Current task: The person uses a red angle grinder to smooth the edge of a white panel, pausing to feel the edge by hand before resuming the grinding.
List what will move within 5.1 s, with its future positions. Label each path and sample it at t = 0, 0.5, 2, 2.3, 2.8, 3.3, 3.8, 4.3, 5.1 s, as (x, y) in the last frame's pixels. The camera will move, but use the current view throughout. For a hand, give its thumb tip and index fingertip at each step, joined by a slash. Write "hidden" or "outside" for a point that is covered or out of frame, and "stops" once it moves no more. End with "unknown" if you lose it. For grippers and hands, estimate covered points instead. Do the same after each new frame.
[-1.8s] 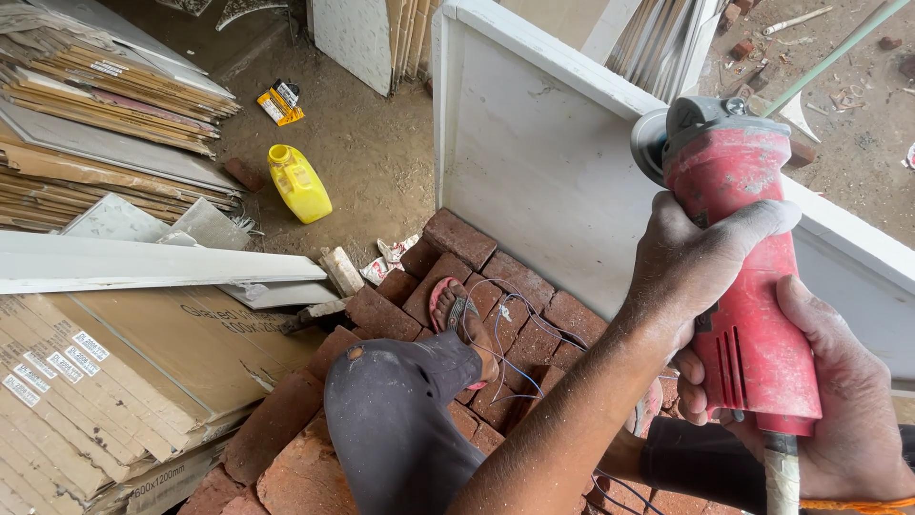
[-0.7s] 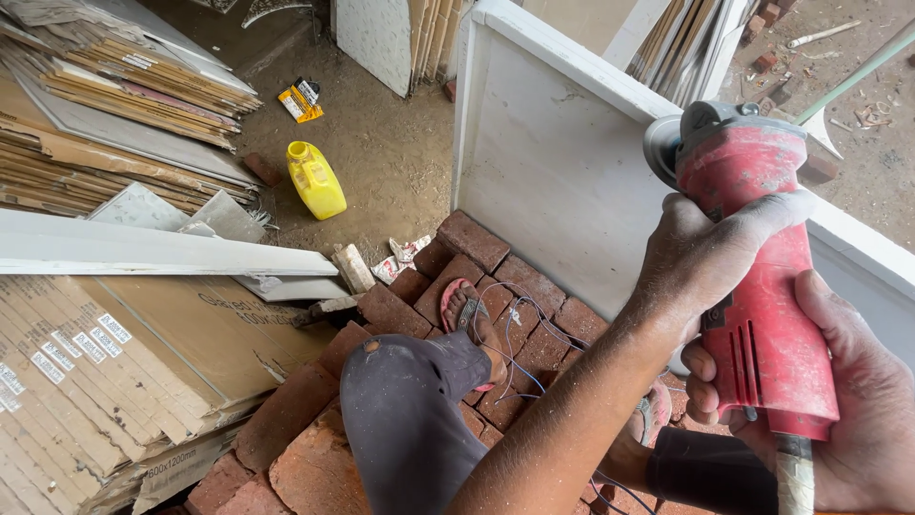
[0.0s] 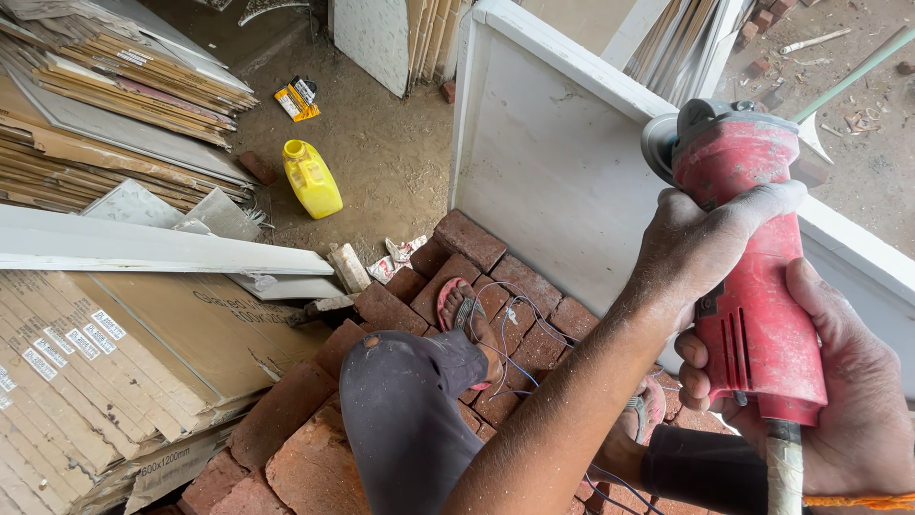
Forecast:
red angle grinder: (748, 262) (744, 258) (731, 244) (727, 241) (726, 238) (720, 237) (707, 233) (704, 230) (703, 227)
left hand: (794, 194)/(769, 199) (791, 189)/(766, 198) (771, 178)/(749, 189) (765, 174)/(742, 193) (762, 175)/(733, 192) (759, 174)/(724, 197) (739, 166)/(709, 180) (735, 167)/(703, 187) (734, 165)/(692, 190)
right hand: (806, 272)/(719, 280) (802, 266)/(714, 279) (785, 245)/(689, 275) (780, 242)/(689, 274) (778, 244)/(686, 278) (771, 242)/(683, 277) (761, 233)/(672, 265) (757, 237)/(668, 275) (762, 232)/(662, 271)

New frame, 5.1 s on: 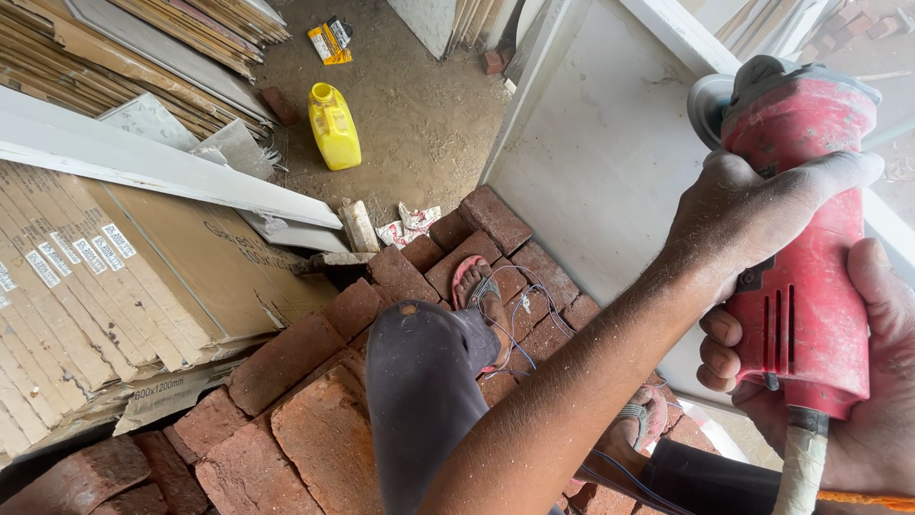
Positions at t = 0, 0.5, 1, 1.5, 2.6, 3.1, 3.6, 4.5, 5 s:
red angle grinder: (801, 237) (800, 236) (792, 228) (793, 216) (582, 161) (596, 173) (602, 170) (656, 219) (677, 227)
left hand: (863, 174)/(786, 197) (863, 170)/(780, 193) (851, 158)/(779, 185) (848, 141)/(761, 174) (621, 89)/(611, 106) (629, 104)/(614, 128) (633, 101)/(614, 135) (698, 152)/(666, 184) (726, 162)/(687, 186)
right hand: (878, 251)/(741, 277) (873, 274)/(736, 284) (871, 260)/(731, 278) (862, 256)/(734, 273) (601, 195)/(522, 234) (621, 209)/(538, 233) (633, 206)/(548, 225) (682, 257)/(593, 274) (707, 262)/(613, 283)

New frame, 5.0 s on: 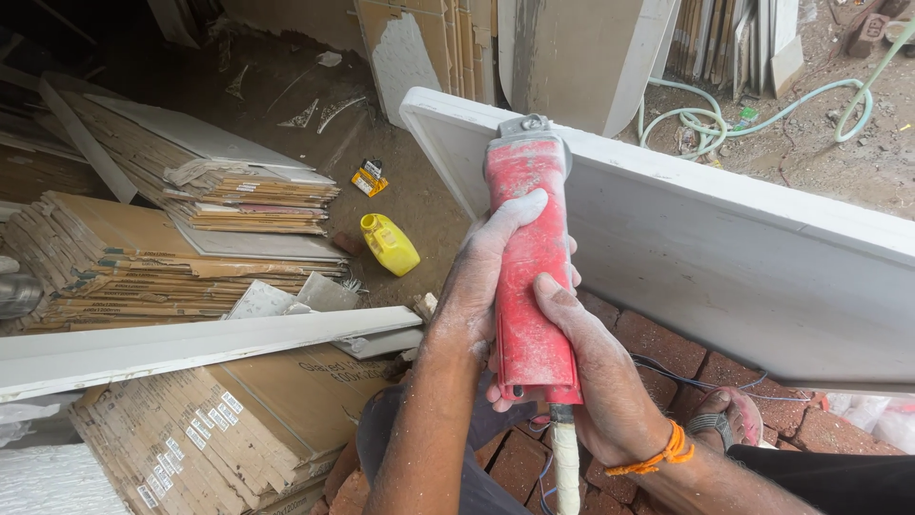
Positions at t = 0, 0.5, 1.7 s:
red angle grinder: (532, 257) (520, 252) (513, 252)
left hand: (533, 197)/(549, 212) (518, 192)/(537, 214) (513, 192)/(533, 217)
right hand: (552, 282)/(504, 322) (541, 271)/(490, 315) (532, 278)/(489, 310)

